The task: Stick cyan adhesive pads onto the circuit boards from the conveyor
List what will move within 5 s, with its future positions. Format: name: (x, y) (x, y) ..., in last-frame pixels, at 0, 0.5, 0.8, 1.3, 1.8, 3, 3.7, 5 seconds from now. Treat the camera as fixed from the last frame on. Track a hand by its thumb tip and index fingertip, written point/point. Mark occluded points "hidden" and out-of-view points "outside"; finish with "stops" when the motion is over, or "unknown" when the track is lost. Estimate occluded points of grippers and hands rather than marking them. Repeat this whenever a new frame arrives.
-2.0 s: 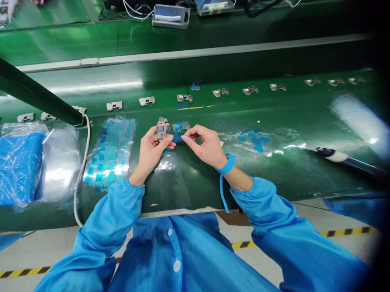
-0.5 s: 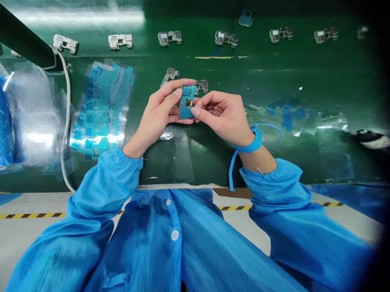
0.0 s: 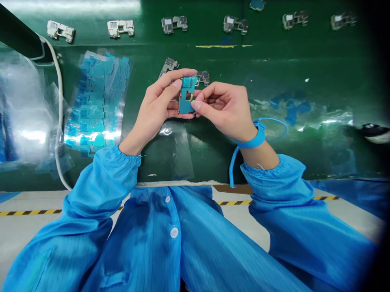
small circuit board with metal shields: (186, 95) (188, 94) (188, 94) (190, 93) (192, 93) (203, 75) (209, 71) outside
cyan adhesive pad: (187, 95) (188, 95) (189, 94) (190, 94) (192, 93) (195, 80) (199, 76) hidden
small circuit board with metal shields: (121, 28) (121, 28) (121, 28) (121, 28) (121, 28) (121, 28) (121, 28) (182, 26)
left hand: (186, 79)/(196, 74) (181, 77)/(193, 74) (182, 73)/(196, 74) (190, 83)/(194, 75) (195, 88)/(193, 76) (197, 101)/(189, 62) (205, 103)/(192, 64) (149, 65)/(150, 56)
right hand: (189, 105)/(197, 107) (189, 106)/(198, 107) (189, 107)/(198, 107) (187, 107)/(199, 108) (187, 106)/(199, 109) (208, 88)/(199, 99) (195, 96)/(195, 104) (176, 43)/(182, 26)

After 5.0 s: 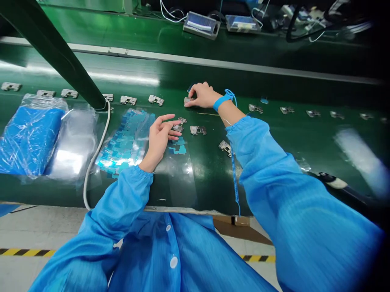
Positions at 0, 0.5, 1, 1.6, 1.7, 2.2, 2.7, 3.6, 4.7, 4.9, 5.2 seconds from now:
small circuit board with metal shields: (190, 102) (171, 121) (170, 131) (159, 118) (163, 119) (178, 133) (183, 133) (182, 137) (194, 141) stops
cyan adhesive pad: (178, 146) (178, 146) (178, 146) (183, 145) (183, 145) (199, 138) (208, 139) (210, 137) (205, 144) (204, 144) (202, 146)
left hand: (173, 123)/(173, 118) (175, 118)/(182, 107) (173, 126)/(178, 127) (165, 110)/(168, 111) (171, 112)/(173, 112) (186, 128)/(188, 127) (199, 137)/(190, 132) (183, 133)/(182, 131) (191, 127)/(198, 130) (192, 127)/(198, 129) (194, 128)/(200, 130)
right hand: (185, 108)/(190, 101) (179, 120)/(179, 121) (178, 151)/(175, 144) (186, 146)/(188, 149) (186, 149)/(186, 152) (194, 146)/(200, 146) (194, 147)/(199, 143) (203, 140)/(206, 143) (200, 146)/(201, 149) stops

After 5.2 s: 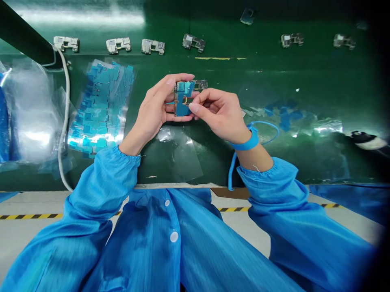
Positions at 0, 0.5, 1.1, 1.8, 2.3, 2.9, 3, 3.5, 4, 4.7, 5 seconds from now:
left hand: (182, 75)/(193, 80) (184, 76)/(195, 80) (185, 79)/(195, 81) (186, 75)/(194, 81) (186, 79)/(196, 78) (187, 78)/(196, 81) (187, 78)/(196, 81) (184, 77)/(197, 81) (181, 78)/(193, 81) (184, 99)/(194, 80) (184, 109)/(194, 78)

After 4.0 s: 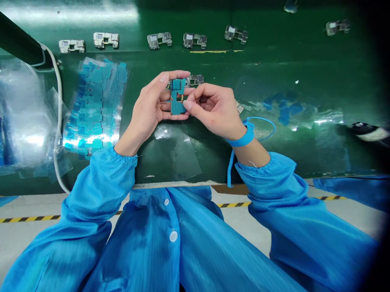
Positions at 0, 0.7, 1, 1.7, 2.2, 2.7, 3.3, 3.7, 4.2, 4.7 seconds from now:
left hand: (174, 73)/(187, 76) (178, 95)/(188, 75) (178, 106)/(188, 73) (178, 109)/(188, 73) (177, 106)/(186, 72) stops

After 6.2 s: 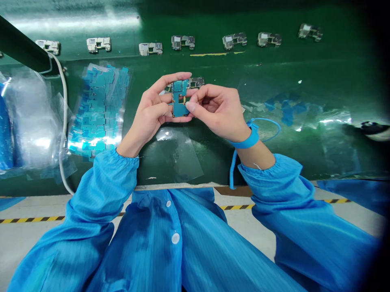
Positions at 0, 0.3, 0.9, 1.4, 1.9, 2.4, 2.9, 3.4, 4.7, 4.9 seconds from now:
small circuit board with metal shields: (180, 98) (180, 98) (180, 98) (181, 98) (181, 98) (179, 90) (178, 95) (177, 99) (184, 108) (185, 107)
cyan adhesive pad: (180, 98) (180, 98) (180, 98) (181, 98) (181, 98) (179, 90) (179, 95) (178, 100) (185, 110) (186, 108)
left hand: (175, 113)/(188, 76) (175, 114)/(188, 75) (180, 107)/(189, 75) (179, 111)/(189, 73) (187, 109)/(188, 76) (191, 106)/(183, 67) (179, 85)/(183, 72) (187, 90)/(183, 78) (187, 87)/(194, 80) (189, 88)/(194, 84)
right hand: (185, 106)/(191, 109) (185, 106)/(191, 109) (185, 106)/(192, 110) (185, 106)/(192, 109) (185, 105)/(192, 110) (197, 91)/(192, 103) (193, 94)/(189, 114) (187, 99)/(184, 114) (190, 99)/(192, 101) (191, 100)/(194, 104)

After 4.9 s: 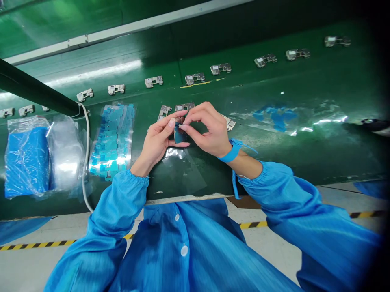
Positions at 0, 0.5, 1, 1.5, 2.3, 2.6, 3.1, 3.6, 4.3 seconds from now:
small circuit board with metal shields: (179, 131) (176, 131) (176, 136) (169, 132) (166, 132) (167, 132) (169, 127) (174, 123) (176, 127)
cyan adhesive pad: (179, 132) (180, 136) (186, 125) (179, 116) (177, 117) (178, 118) (183, 114) (175, 121) (177, 127)
left hand: (179, 119)/(184, 113) (174, 117)/(182, 112) (187, 127)/(182, 131) (180, 121)/(178, 124) (180, 127)/(177, 124) (181, 127)/(178, 124) (179, 124)/(169, 108) (178, 122)/(170, 114) (169, 116)/(176, 114)
right hand: (182, 126)/(186, 128) (186, 130)/(188, 129) (193, 113)/(194, 113) (184, 122)/(188, 125) unknown

